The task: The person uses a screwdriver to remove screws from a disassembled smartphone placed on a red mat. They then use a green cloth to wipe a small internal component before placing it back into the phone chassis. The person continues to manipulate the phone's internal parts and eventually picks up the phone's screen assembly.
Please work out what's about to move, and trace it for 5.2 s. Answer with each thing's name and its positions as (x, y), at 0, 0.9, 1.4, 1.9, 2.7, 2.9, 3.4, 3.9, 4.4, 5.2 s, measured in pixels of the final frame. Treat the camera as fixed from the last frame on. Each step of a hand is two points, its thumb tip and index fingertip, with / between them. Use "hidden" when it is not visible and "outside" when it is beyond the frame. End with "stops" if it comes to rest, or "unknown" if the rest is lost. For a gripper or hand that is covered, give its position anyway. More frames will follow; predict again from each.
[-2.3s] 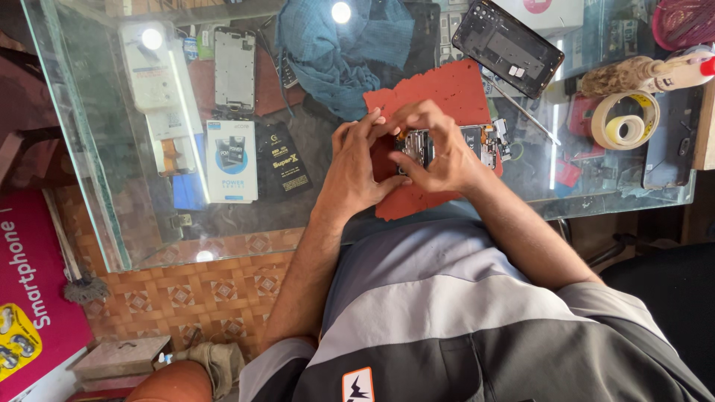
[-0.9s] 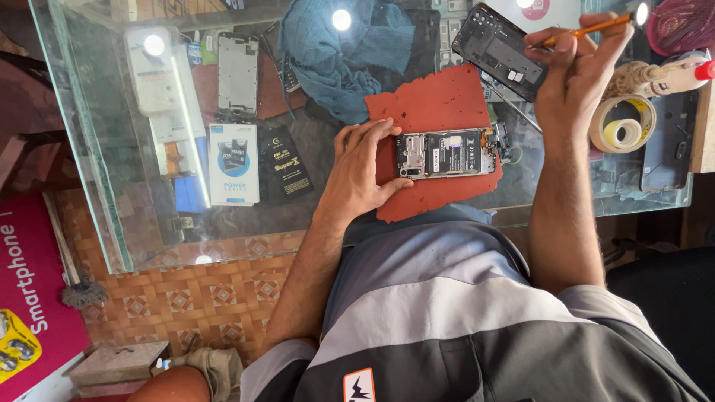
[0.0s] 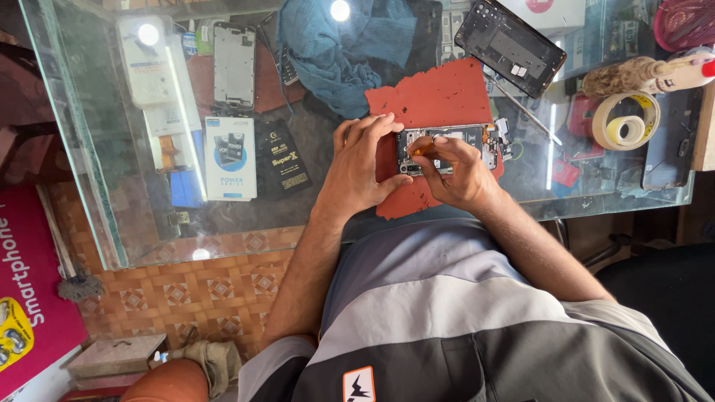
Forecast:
orange screwdriver: (427, 146) (416, 159) (415, 146) (416, 145) (475, 114) (471, 112) (464, 109) (438, 154) (431, 159) (419, 168)
left hand: (417, 184)/(389, 115) (409, 181)/(385, 111) (409, 181)/(388, 113) (408, 180)/(396, 109) (414, 183)/(401, 110) (418, 186)/(411, 121) (418, 188)/(411, 131) (404, 186)/(412, 130) (394, 178)/(413, 130) (401, 183)/(412, 132)
right hand: (421, 156)/(438, 138) (417, 172)/(424, 161) (410, 154)/(417, 138) (399, 162)/(423, 134) (458, 123)/(505, 95) (455, 121)/(500, 94) (452, 115)/(493, 84) (425, 163)/(455, 151) (425, 191)/(435, 197) (406, 173)/(420, 154)

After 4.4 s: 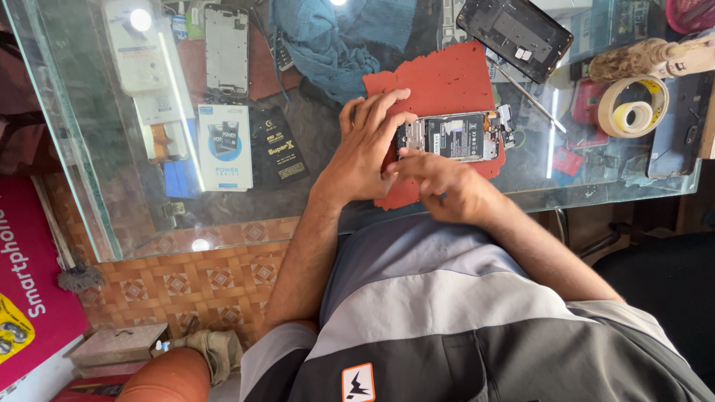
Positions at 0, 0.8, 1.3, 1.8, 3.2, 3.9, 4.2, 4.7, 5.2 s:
orange screwdriver: (431, 147) (419, 156) (416, 163) (474, 112) (423, 152) (418, 154) (413, 158) (425, 149) (436, 140)
left hand: (393, 167)/(412, 116) (400, 172)/(411, 118) (397, 171)/(412, 113) (400, 174)/(411, 112) (399, 172)/(407, 111) (398, 168)/(403, 103) stops
right hand: (425, 180)/(435, 185) (405, 161)/(419, 141) (410, 181)/(423, 164) (459, 120)/(507, 92) (415, 164)/(443, 153) (402, 172)/(414, 160) (401, 177)/(411, 159) (413, 171)/(418, 162) (432, 148)/(456, 129)

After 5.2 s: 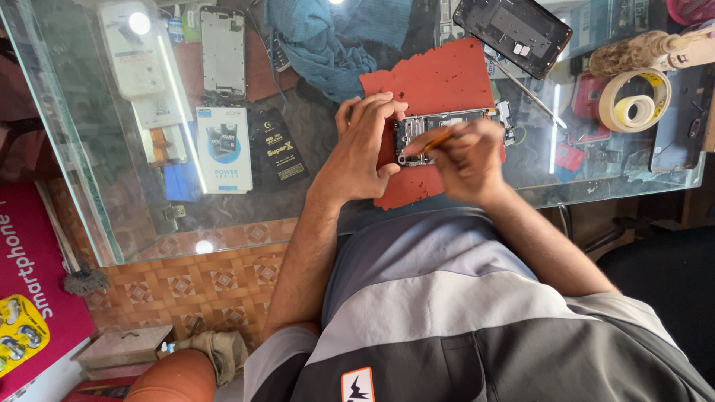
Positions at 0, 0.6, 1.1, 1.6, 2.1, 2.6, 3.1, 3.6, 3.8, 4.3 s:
orange screwdriver: (436, 141) (590, 22) (611, 17) (465, 125) (594, 48) (588, 97) (559, 109) (472, 142) (482, 139) (493, 156)
opened smartphone chassis: (444, 134) (444, 134) (444, 134) (444, 134) (444, 134) (445, 131) (437, 133) (420, 143) (418, 141) (420, 119)
silver and black motherboard cover plate: (408, 136) (408, 136) (403, 130) (429, 121) (565, 21) (552, 91) (551, 112) (572, 112) stops
left hand: (395, 172)/(402, 105) (410, 175)/(405, 115) (409, 163)/(385, 100) (434, 156)/(401, 92) (415, 187)/(402, 108) (413, 174)/(395, 111) (395, 132)/(392, 110) (393, 116)/(395, 105) (377, 109)/(381, 101) (386, 128)/(383, 93)
right hand: (432, 148)/(456, 130) (571, 28)/(584, 19) (595, 26)/(614, 3) (436, 135)/(436, 125) (586, 45)/(590, 43) (569, 101)/(573, 101) (542, 122)/(558, 105) (456, 146)/(467, 137) (466, 139)/(475, 135) (471, 148)/(470, 138)

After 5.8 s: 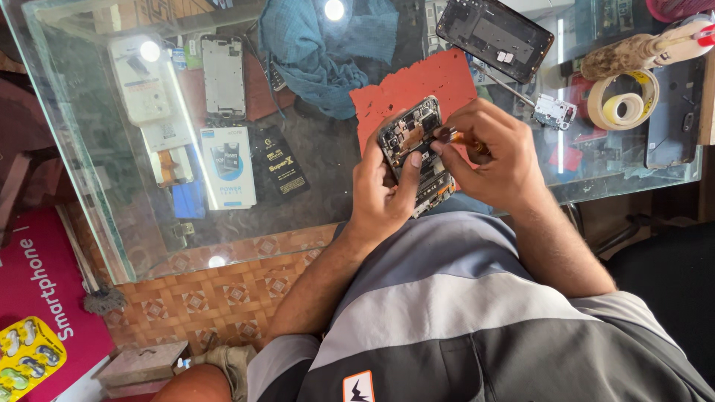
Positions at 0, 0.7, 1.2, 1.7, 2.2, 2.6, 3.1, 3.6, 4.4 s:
orange screwdriver: (461, 138) (459, 141) (463, 130) (459, 140) (446, 131) (448, 150) (461, 148) (452, 140) hidden
opened smartphone chassis: (420, 156) (423, 159) (423, 151) (422, 153) (419, 154) (417, 166) (419, 168) (392, 154) (392, 141)
left hand: (417, 155)/(404, 114) (423, 157)/(414, 115) (430, 161)/(416, 122) (427, 157)/(416, 117) (420, 150)/(415, 113) (412, 136)/(417, 125) (417, 136)/(417, 128) (394, 115)/(374, 91) (430, 159)/(433, 142)
right hand: (442, 144)/(453, 132) (440, 148)/(446, 135) (433, 140)/(440, 137) (431, 132)/(445, 119) (430, 127)/(437, 119) (441, 138)/(438, 125) (437, 122)/(444, 118) (453, 134)/(451, 116) (468, 142)/(490, 133)

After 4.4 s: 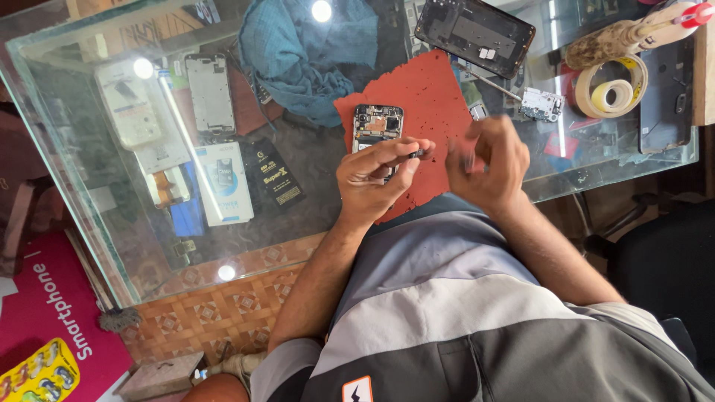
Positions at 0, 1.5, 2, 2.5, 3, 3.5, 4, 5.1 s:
small black phone component: (417, 153) (416, 158) (416, 158) (415, 159) (423, 179) (437, 196) (440, 205) (441, 210)
small green cloth: hidden hidden hidden hidden (572, 263) (470, 201) (460, 182) (477, 215)
left hand: (414, 161)/(414, 144) (414, 165)/(418, 152) (417, 165)/(420, 150) (416, 165)/(418, 150) (418, 190)/(422, 168) (433, 209)/(442, 187) (434, 213)/(432, 201) (432, 219)/(436, 206)
right hand: (453, 140)/(473, 130) (475, 110)/(491, 93) (479, 92)/(487, 83) (520, 114)/(519, 101) (540, 238)/(534, 218) (474, 196)/(465, 178) (449, 198)/(457, 196) (468, 211)/(479, 202)

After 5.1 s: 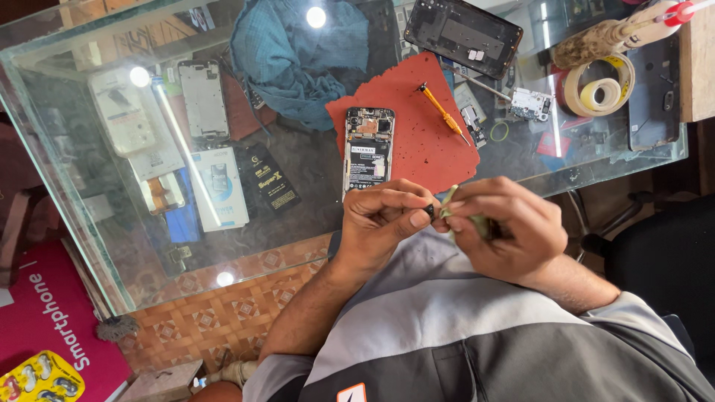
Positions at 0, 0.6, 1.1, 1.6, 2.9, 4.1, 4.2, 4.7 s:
small black phone component: (429, 210) (432, 211) (437, 218) (440, 221) (443, 223) (433, 213) (432, 213) (433, 222)
small green cloth: (464, 214) (476, 166) (457, 229) (461, 226) (460, 229) (466, 212) (464, 189) (464, 212)
left hand: (420, 220)/(424, 206) (425, 222)/(428, 209) (429, 225)/(430, 213) (438, 230)/(435, 216) (443, 233)/(438, 224) (427, 223)/(426, 211) (427, 221)/(425, 209) (423, 224)/(432, 211)
right hand: (455, 210)/(465, 202) (436, 211)/(449, 206) (447, 212)/(452, 209) (448, 217)/(453, 211) (452, 219)/(458, 215) (443, 217)/(457, 206) (442, 213)/(450, 206) (478, 198)/(483, 191)

